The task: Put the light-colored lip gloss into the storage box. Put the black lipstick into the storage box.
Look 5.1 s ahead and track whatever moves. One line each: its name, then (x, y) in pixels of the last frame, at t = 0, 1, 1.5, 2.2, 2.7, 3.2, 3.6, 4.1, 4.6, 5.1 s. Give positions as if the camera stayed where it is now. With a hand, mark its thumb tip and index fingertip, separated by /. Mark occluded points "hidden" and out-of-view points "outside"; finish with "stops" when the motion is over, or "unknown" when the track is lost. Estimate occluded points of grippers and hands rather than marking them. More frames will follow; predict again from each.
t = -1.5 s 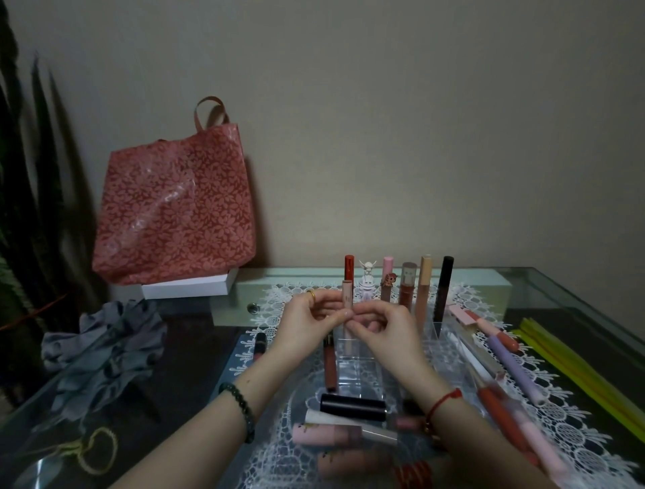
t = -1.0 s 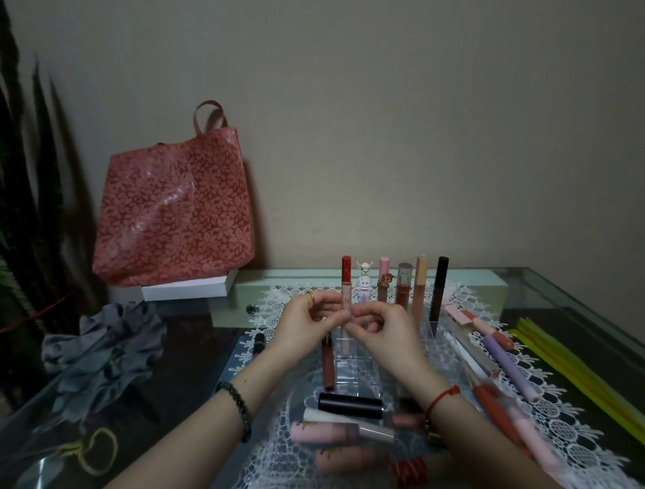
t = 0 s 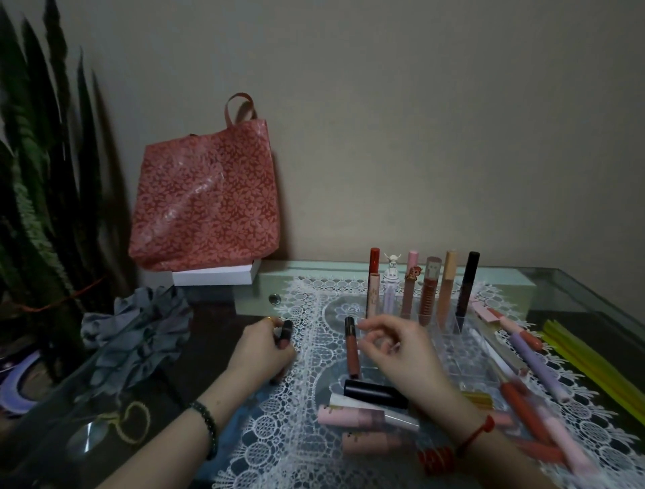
black-capped red lipstick: (283, 345) (399, 284) (404, 287) (393, 301) stops
black-capped red lipstick: (352, 348) (352, 348) (352, 348) (354, 344) (340, 341) (329, 319) (366, 297) (445, 286) (423, 296) (414, 305)
left hand: (290, 345)/(286, 327) (382, 310)/(386, 285) (343, 331)/(345, 310) (360, 351)/(359, 329) (352, 351)/(339, 350) (323, 328)/(320, 319) (358, 326)/(359, 308) (380, 340)/(366, 301) (387, 372)/(360, 320) (379, 367)/(360, 323)
right hand: (357, 341)/(354, 328) (385, 301)/(389, 288) (396, 287)/(401, 274) (387, 307)/(391, 290) (394, 309)/(397, 288) (412, 302)/(416, 287) (395, 305)/(402, 276) (436, 278)/(447, 251) (413, 293)/(426, 266) (407, 306)/(418, 282)

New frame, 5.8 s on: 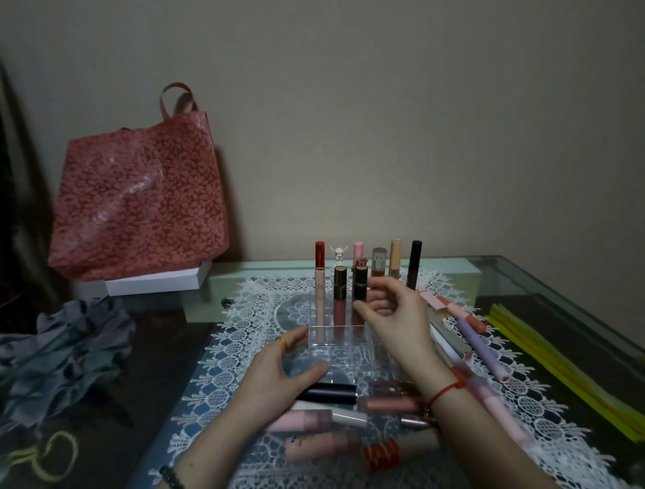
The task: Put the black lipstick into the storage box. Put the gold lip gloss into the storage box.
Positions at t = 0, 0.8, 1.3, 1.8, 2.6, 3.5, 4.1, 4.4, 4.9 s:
black-capped red lipstick: (359, 297) (372, 290) stops
shiny gold lip gloss: (450, 335) (450, 335) (450, 335) (444, 322) (478, 272) (398, 278) (400, 285) stops
left hand: (327, 363)/(309, 318) (331, 370)/(311, 322) (332, 372)/(315, 326) (331, 372)/(315, 325) (319, 341)/(307, 311) (396, 327)/(396, 275) (391, 335)/(379, 285) (393, 339)/(379, 289) (395, 333)/(380, 287)
right hand: (354, 305)/(358, 282) (395, 271)/(403, 251) (452, 323)/(452, 306) (451, 331)/(440, 316) (448, 292)/(455, 264) (382, 287)/(381, 278) (380, 300)/(389, 294) (381, 303)/(388, 294) (380, 306)/(387, 288)

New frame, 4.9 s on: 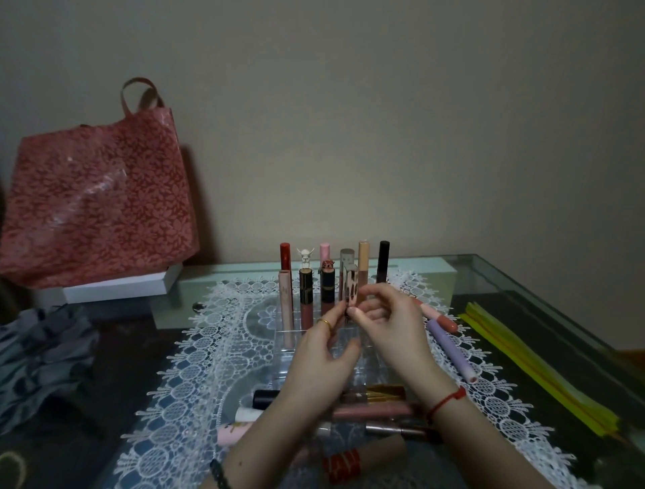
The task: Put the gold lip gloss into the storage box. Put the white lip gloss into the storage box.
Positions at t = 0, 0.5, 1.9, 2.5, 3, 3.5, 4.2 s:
white lip gloss with pink lettering: hidden hidden (393, 271) (373, 285) (371, 294) stops
left hand: (361, 337)/(347, 289) (353, 336)/(341, 293) (392, 304)/(392, 267) (375, 316)/(372, 278) (374, 321)/(368, 282) (373, 321)/(367, 284) (367, 326)/(364, 286)
right hand: (347, 309)/(354, 290) (373, 286)/(379, 273) (387, 271)/(393, 250) (370, 285)/(368, 267) (367, 295)/(365, 277) (365, 307)/(364, 287) (375, 306)/(377, 286)

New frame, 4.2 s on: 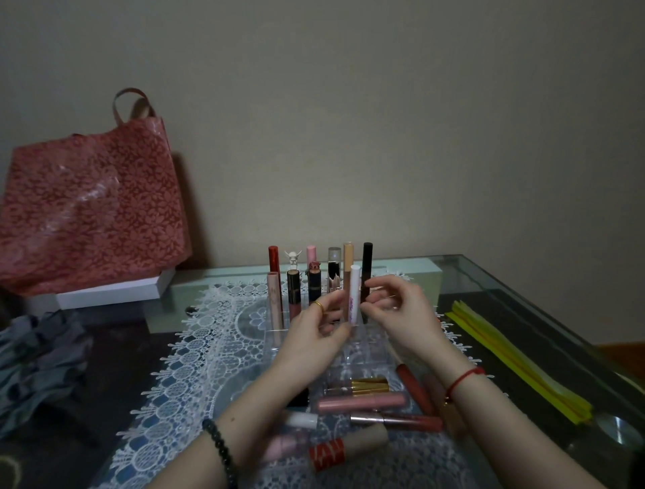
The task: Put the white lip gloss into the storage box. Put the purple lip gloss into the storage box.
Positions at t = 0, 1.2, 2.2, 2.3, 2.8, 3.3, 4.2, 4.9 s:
orange-red lip gloss with rose-gold cap: (408, 379) (407, 382) (407, 303) (403, 287) (370, 296) (364, 303) (361, 297) (361, 297)
left hand: (352, 323)/(349, 286) (268, 360)/(268, 325) (266, 375)/(269, 336) stops
right hand: (360, 304)/(361, 285) (400, 375)/(400, 349) (405, 302)/(406, 277) (403, 285)/(407, 260) (373, 300)/(374, 275) (369, 310)/(370, 285) (415, 301)/(421, 278) (425, 330)/(424, 317)

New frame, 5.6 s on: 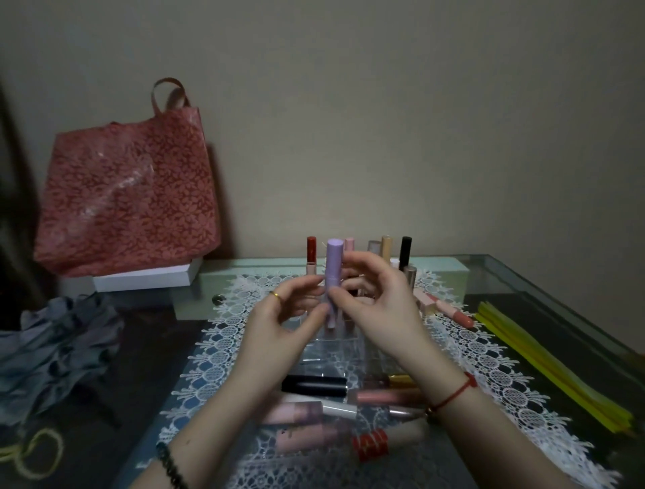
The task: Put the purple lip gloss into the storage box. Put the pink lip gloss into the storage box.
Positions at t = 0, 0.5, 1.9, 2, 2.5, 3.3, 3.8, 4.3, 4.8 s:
purple lip gloss: (333, 282) (312, 297) (312, 313) stops
dusty pink lip gloss: (388, 397) (388, 397) (388, 397) (388, 397) (388, 397) (397, 395) (398, 341) (362, 279) (342, 294)
left hand: (327, 309)/(327, 282) (316, 317)/(312, 296) (309, 315)/(295, 284) (306, 307)/(293, 277) (384, 356)/(391, 328) (402, 394)/(407, 380) (398, 364)/(408, 340) (357, 312)/(358, 287) (314, 312)/(295, 278)
right hand: (326, 288)/(331, 255) (307, 299)/(307, 279) (332, 290)/(337, 267) (342, 283)/(349, 260) (422, 324)/(422, 290) (428, 396)/(416, 383) (436, 328)/(437, 303) (362, 273)/(373, 249) (334, 283)/(343, 262)

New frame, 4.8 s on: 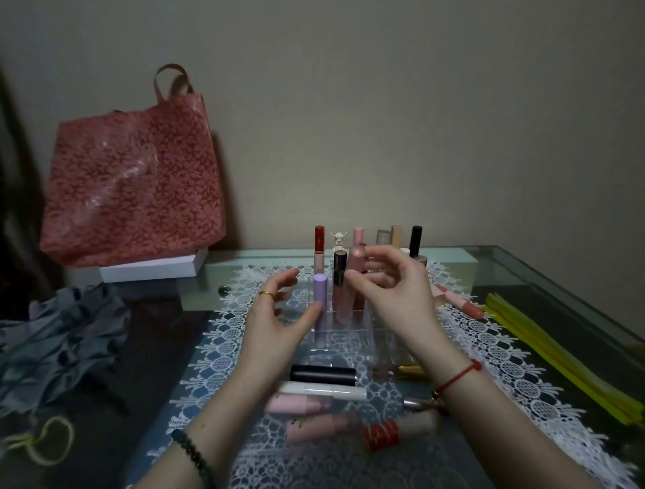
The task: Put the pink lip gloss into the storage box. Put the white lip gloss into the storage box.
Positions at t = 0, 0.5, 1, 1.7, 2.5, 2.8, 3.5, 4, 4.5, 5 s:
dusty pink lip gloss: (351, 284) (343, 299) stops
red lip gloss with silver cap: (421, 404) (421, 404) (421, 404) (421, 404) (421, 404) (421, 404) (435, 367) (381, 282) (362, 303) (362, 310)
left hand: (323, 302)/(303, 268) (326, 329)/(308, 290) (324, 333)/(308, 296) (323, 336)/(309, 299) (322, 348)/(309, 307) (314, 350)/(306, 336) (314, 394)/(319, 382) (305, 400)/(306, 387) (299, 404)/(312, 384) (301, 404)/(317, 391)
right hand: (343, 272)/(353, 251) (335, 294)/(343, 274) (337, 295)/(349, 275) (398, 273)/(408, 253) (470, 378)/(467, 345) (449, 383)/(449, 358) (428, 378)/(412, 355) (378, 279)/(379, 259) (359, 305)/(360, 288) (359, 311)/(360, 285)

